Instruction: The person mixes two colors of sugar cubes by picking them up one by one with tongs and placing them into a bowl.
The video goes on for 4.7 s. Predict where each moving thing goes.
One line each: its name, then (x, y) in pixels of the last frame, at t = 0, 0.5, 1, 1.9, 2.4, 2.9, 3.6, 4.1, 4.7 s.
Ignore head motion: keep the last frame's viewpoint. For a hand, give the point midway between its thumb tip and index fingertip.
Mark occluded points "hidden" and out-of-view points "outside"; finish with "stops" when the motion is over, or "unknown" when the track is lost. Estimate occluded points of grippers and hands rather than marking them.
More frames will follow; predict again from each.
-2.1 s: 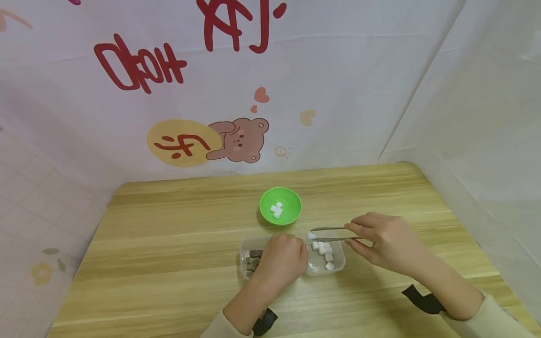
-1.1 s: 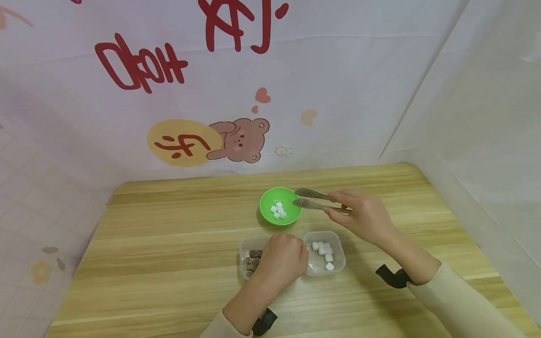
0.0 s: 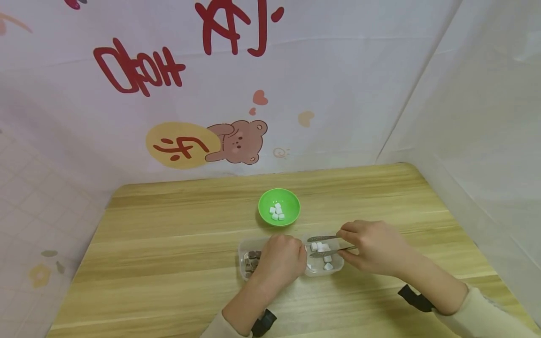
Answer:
metal tongs: (330, 244) (323, 246) (323, 245) (330, 221) (310, 201) (321, 207) (335, 236) (328, 244) (323, 247)
white sugar cube: (314, 247) (314, 247) (314, 246) (307, 221) (284, 206) (282, 219) stops
right hand: (341, 247) (334, 250) (335, 248) (342, 224) (319, 208) (330, 211) (347, 239) (345, 247) (346, 249)

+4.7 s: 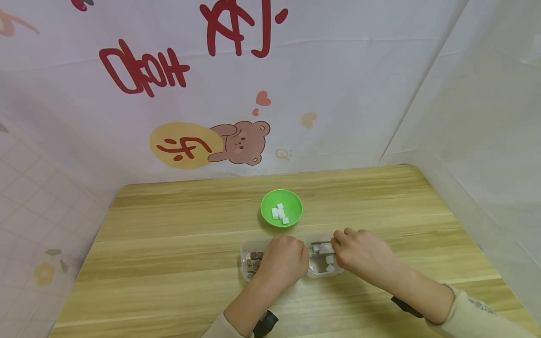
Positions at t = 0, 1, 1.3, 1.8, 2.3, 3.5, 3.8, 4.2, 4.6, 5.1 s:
metal tongs: (325, 248) (324, 245) (325, 245) (334, 235) (317, 205) (333, 221) (339, 231) (337, 244) (332, 249) (330, 250)
white sugar cube: (316, 249) (313, 247) (313, 247) (312, 236) (294, 207) (286, 211) stops
right hand: (348, 251) (342, 248) (341, 248) (344, 237) (328, 210) (345, 223) (352, 233) (352, 246) (351, 253) (350, 254)

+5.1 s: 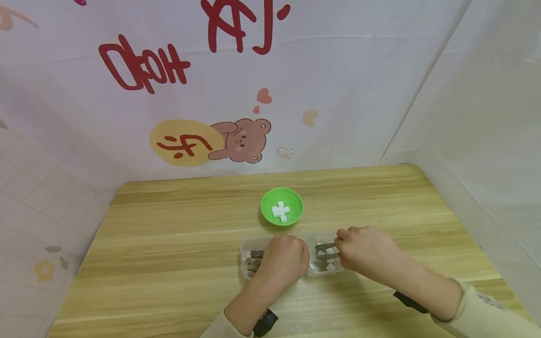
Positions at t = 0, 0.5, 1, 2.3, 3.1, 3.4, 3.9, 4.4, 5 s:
metal tongs: (330, 250) (329, 248) (330, 224) (332, 215) (334, 243) (328, 246) (327, 249) (335, 237) (317, 202)
white sugar cube: (319, 252) (317, 251) (309, 225) (287, 215) stops
white sugar cube: (320, 246) (320, 246) (320, 246) (320, 246) (320, 246) (320, 246) (316, 251) (313, 238) (294, 199)
right hand: (351, 254) (350, 250) (345, 228) (345, 219) (354, 248) (352, 247) (345, 252) (347, 241) (329, 209)

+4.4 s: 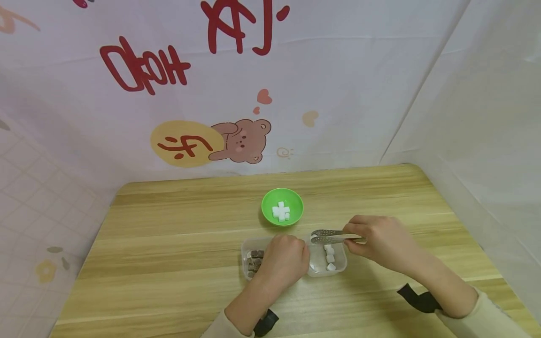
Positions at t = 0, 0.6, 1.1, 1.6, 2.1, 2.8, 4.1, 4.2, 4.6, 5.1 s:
metal tongs: (335, 237) (317, 202) (319, 204) (336, 216) (339, 238) (326, 256) (323, 208) (320, 203) (318, 198) (334, 215)
white sugar cube: (314, 238) (294, 199) (286, 209) (286, 209) (286, 209) (286, 209) (286, 209) (286, 209) hidden hidden
white sugar cube: (327, 247) (327, 247) (327, 247) (327, 247) hidden hidden (300, 211) (296, 205) (286, 202) (286, 202)
right hand: (347, 241) (329, 209) (328, 209) (348, 220) (349, 238) (338, 258) (334, 211) (331, 208) (327, 201) (344, 215)

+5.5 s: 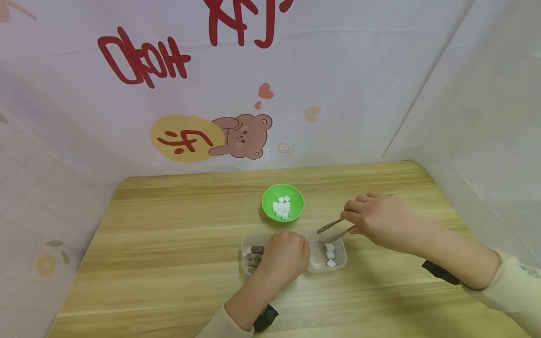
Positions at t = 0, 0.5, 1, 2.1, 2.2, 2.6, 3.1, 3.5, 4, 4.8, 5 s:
metal tongs: (337, 230) (334, 245) (332, 248) (333, 251) (332, 251) (330, 250) (332, 223) (318, 195) (318, 194) (339, 229) (339, 237)
white sugar cube: (330, 254) hidden hidden hidden hidden hidden (315, 229) (297, 199) (274, 198) stops
right hand: (351, 227) (355, 238) (355, 242) (355, 245) (354, 245) (354, 243) (345, 226) (329, 198) (326, 196) (353, 229) (353, 237)

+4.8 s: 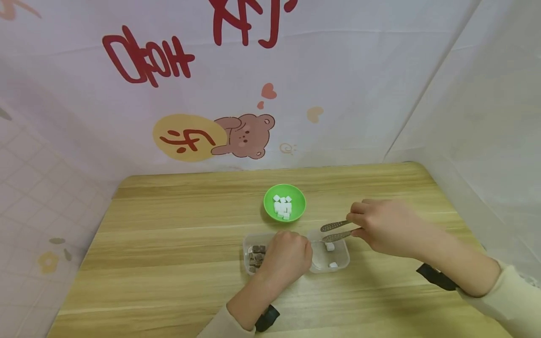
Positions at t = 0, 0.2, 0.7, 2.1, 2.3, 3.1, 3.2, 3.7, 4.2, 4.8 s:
metal tongs: (341, 230) (341, 237) (336, 245) (331, 253) (331, 252) (327, 210) (323, 203) (310, 189) (329, 203) (339, 231)
white sugar cube: (331, 248) hidden hidden hidden hidden (307, 213) (302, 205) (287, 207) stops
right hand: (356, 230) (355, 238) (360, 243) (354, 248) (355, 247) (341, 214) (336, 208) (319, 191) (341, 205) (353, 234)

